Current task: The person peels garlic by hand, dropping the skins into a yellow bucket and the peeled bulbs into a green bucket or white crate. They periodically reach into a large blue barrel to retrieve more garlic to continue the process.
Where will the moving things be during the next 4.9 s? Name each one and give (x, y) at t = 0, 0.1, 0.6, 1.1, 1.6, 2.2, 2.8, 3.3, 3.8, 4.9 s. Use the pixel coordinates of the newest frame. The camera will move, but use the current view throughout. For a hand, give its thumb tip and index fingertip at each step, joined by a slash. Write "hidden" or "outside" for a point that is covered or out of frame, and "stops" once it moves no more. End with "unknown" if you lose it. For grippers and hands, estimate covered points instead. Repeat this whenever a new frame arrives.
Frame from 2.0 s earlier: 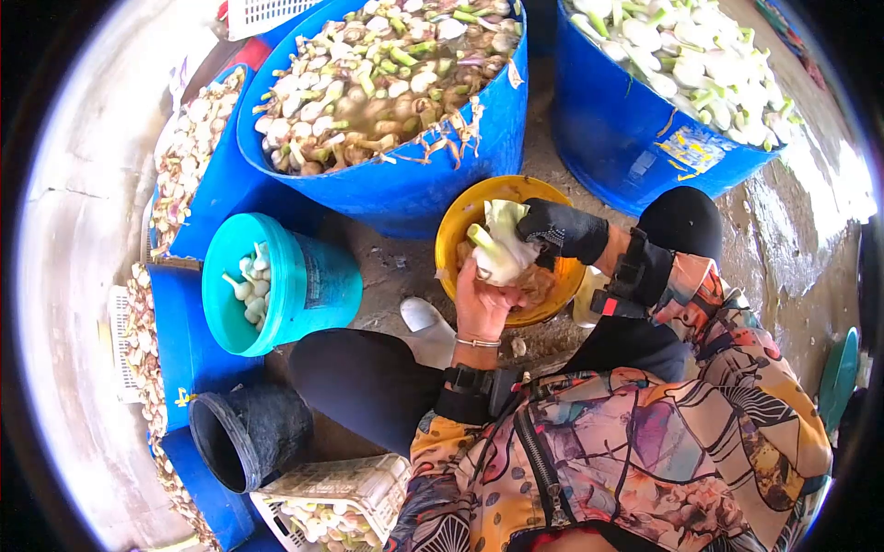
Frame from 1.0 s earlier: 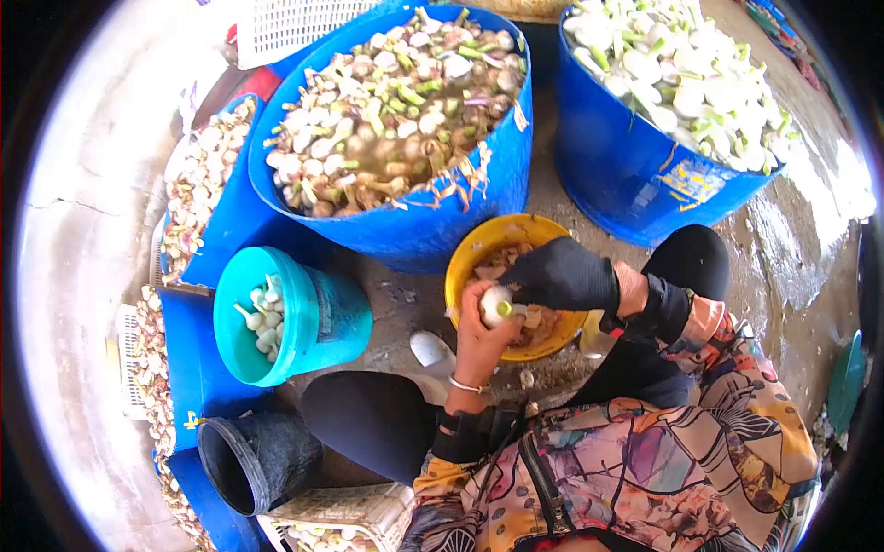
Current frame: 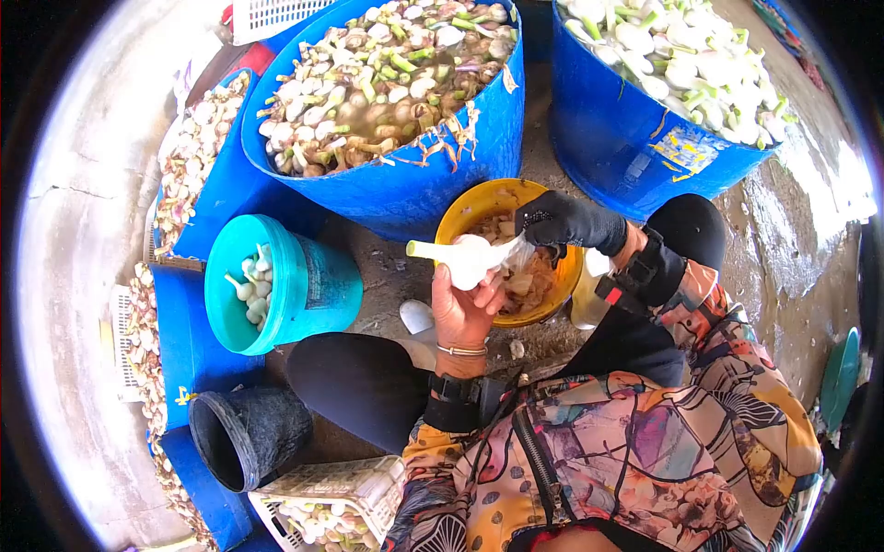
garlic bulb with green stem: (468, 259) (476, 261) (467, 256) (479, 266) (434, 273) (445, 268) (514, 237) hidden hidden hidden
left hand: (438, 263)/(471, 242) (439, 265)/(475, 238) (432, 261)/(461, 229) (437, 268)/(478, 242) (409, 273)/(441, 246) (435, 264)/(449, 251) (503, 245)/(513, 230) (508, 243)/(519, 239) (465, 227)/(475, 225) (487, 243)/(480, 218)
right hand: (527, 242)/(517, 240) (530, 242)/(525, 233) (498, 255)/(494, 236) (514, 258)/(510, 251) (527, 254)/(511, 242) (513, 276)/(491, 271) (534, 246)/(514, 229) (550, 8)/(535, 2) (455, 35)/(452, 27) (511, 234)/(490, 214)

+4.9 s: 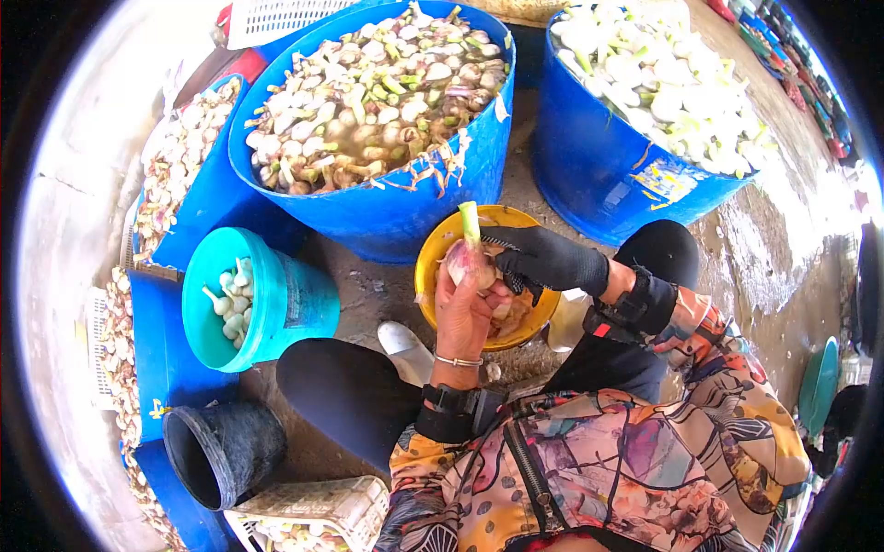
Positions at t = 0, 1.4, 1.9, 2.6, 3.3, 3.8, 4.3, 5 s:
garlic bulb with green stem: (468, 262) (495, 297) (481, 287) (457, 292) (455, 295) (484, 295) (500, 303) (476, 305)
left hand: (474, 270)/(467, 246) (461, 291)/(516, 297) (485, 288)/(473, 265) (455, 300)/(441, 273) (424, 286)/(438, 267) (484, 293)/(474, 267) (512, 317)/(481, 278) (451, 289)/(464, 272)
right hand: (498, 262)/(478, 242) (497, 276)/(495, 272) (506, 284)/(498, 279) (502, 334)/(496, 327) (490, 286)/(490, 262) (499, 271)/(499, 262) (512, 275)/(496, 257) (523, 271)/(516, 269)

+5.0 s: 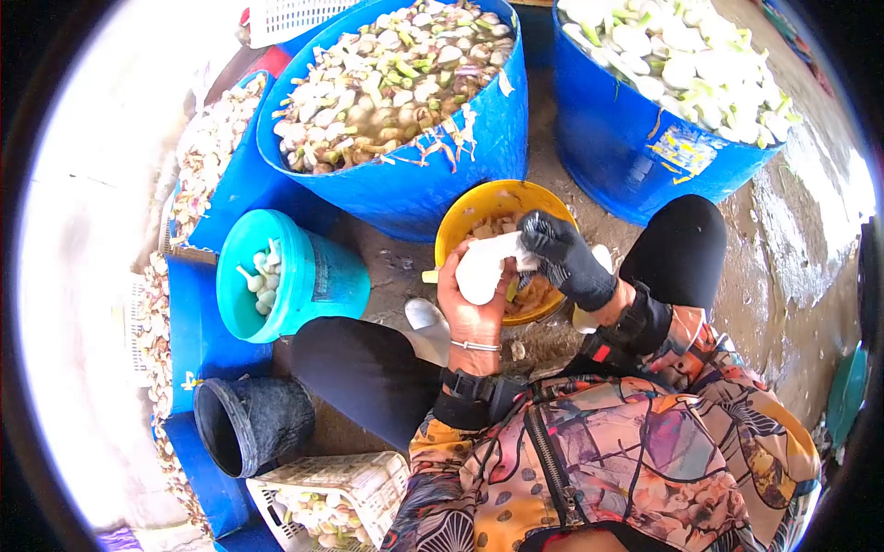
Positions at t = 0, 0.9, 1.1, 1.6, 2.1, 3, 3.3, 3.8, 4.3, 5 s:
garlic bulb with green stem: (479, 272) (467, 276) (455, 265) (479, 270) (633, 91) hidden hidden hidden hidden hidden
garlic bulb with green stem: hidden hidden hidden hidden hidden hidden hidden hidden (458, 81) (477, 245)
left hand: (455, 256)/(469, 240) (472, 265)/(467, 252) (430, 253)/(456, 241) (465, 255)/(473, 244) (527, 264)/(522, 246) (526, 259)/(532, 255) (507, 257)/(514, 252) (473, 232)/(479, 232) (477, 232)/(477, 219) (491, 252)/(467, 225)
right hand: (525, 237)/(520, 236) (498, 264)/(497, 256) (507, 291)/(505, 286) (484, 273)/(473, 247) (628, 97)/(626, 55) (661, 52)/(662, 52) outside (438, 31)/(431, 27) (463, 42)/(446, 40) (505, 242)/(479, 224)

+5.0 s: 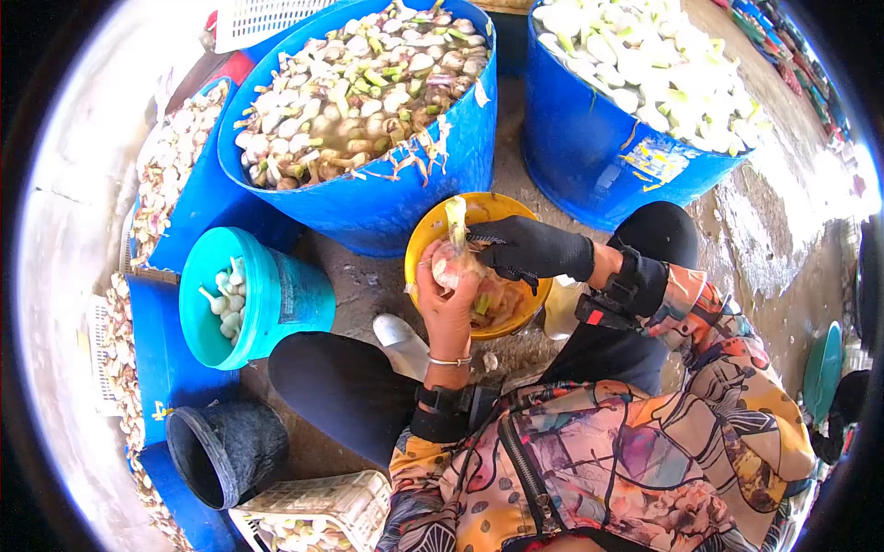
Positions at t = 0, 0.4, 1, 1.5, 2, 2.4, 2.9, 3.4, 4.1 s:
garlic bulb with green stem: (456, 264) (461, 269) (470, 270) (480, 281) (457, 278) (445, 287) (464, 289) (466, 300) (477, 303)
left hand: (471, 271)/(444, 242) (435, 278)/(464, 254) (438, 270)/(467, 254) (456, 281)/(493, 274) (457, 281)/(439, 259) (458, 300)/(430, 268) (481, 304)/(448, 265) (459, 309)/(454, 267) (464, 291)/(463, 262)
right hand: (485, 259)/(458, 242) (489, 256)/(470, 250) (484, 258)/(474, 245) (476, 246)/(465, 237) (480, 261)/(472, 249) (496, 240)/(484, 223) (491, 272)/(487, 265) (492, 273)/(484, 262) (509, 245)/(511, 237)

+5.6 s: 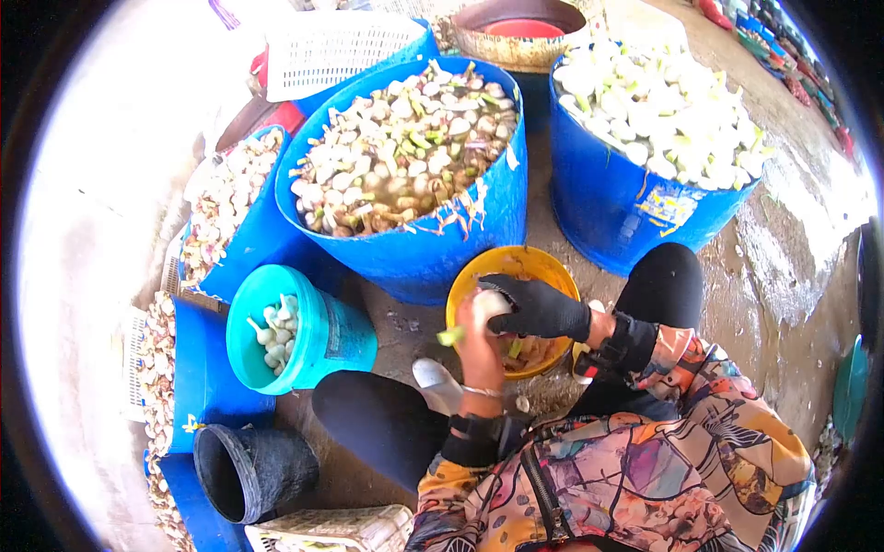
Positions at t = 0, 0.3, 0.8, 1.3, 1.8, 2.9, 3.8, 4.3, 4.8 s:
garlic bulb with green stem: (489, 309) (580, 162) hidden hidden hidden hidden hidden hidden hidden
garlic bulb with green stem: hidden hidden hidden hidden hidden (474, 290) (491, 304) (501, 309) (507, 321)
left hand: (468, 308)/(478, 291) (498, 306)/(496, 289) (499, 304)/(506, 298) (480, 299)/(486, 293) (447, 304)/(452, 298) (497, 300)/(459, 276) (499, 314)/(482, 292) (475, 309)/(508, 306) (474, 318)/(518, 321)
right hand: (497, 323)/(485, 292) (598, 157)/(581, 140) (564, 62)/(553, 46) (382, 129)/(375, 124) (362, 130)/(350, 122) (478, 288)/(475, 271) (512, 294)/(493, 284) (509, 296)/(501, 288) (518, 304)/(505, 299)

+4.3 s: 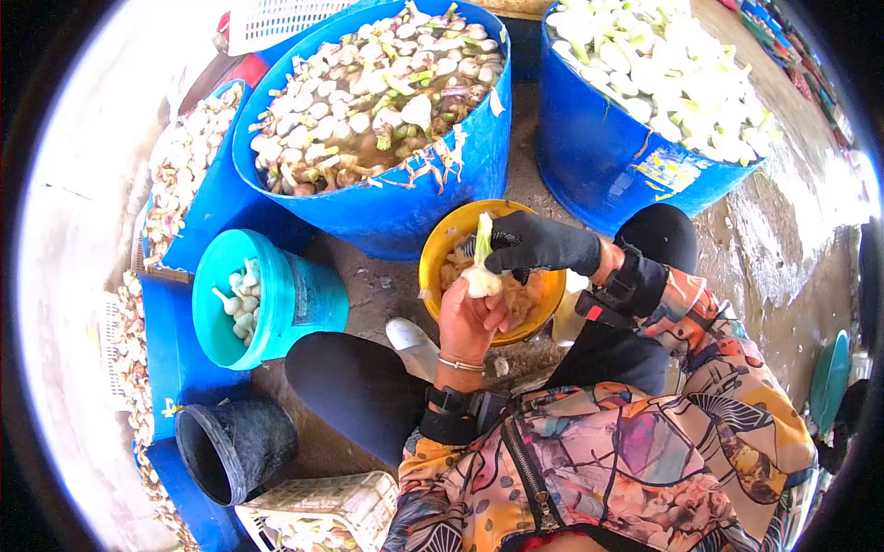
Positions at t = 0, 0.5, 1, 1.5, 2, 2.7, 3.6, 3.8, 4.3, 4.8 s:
garlic bulb with green stem: (482, 277) (488, 290) (476, 274) (468, 288) (473, 290) (472, 293) (468, 293) (493, 299) (499, 300) (510, 312)
left hand: (452, 276)/(489, 272) (450, 286)/(501, 290) (488, 280)/(478, 265) (477, 296)/(469, 262) (488, 303)/(465, 269) (461, 288)/(466, 269) (485, 299)/(448, 272) (507, 313)/(470, 271) (504, 314)/(473, 272) (515, 325)/(482, 275)
right hand: (492, 264)/(481, 253) (502, 271)/(486, 265) (486, 259)/(476, 250) (514, 239)/(505, 221) (502, 281)/(491, 271) (507, 297)/(495, 292) (500, 283)/(498, 270) (503, 250)/(503, 238) (530, 205)/(516, 188) (510, 301)/(500, 293)

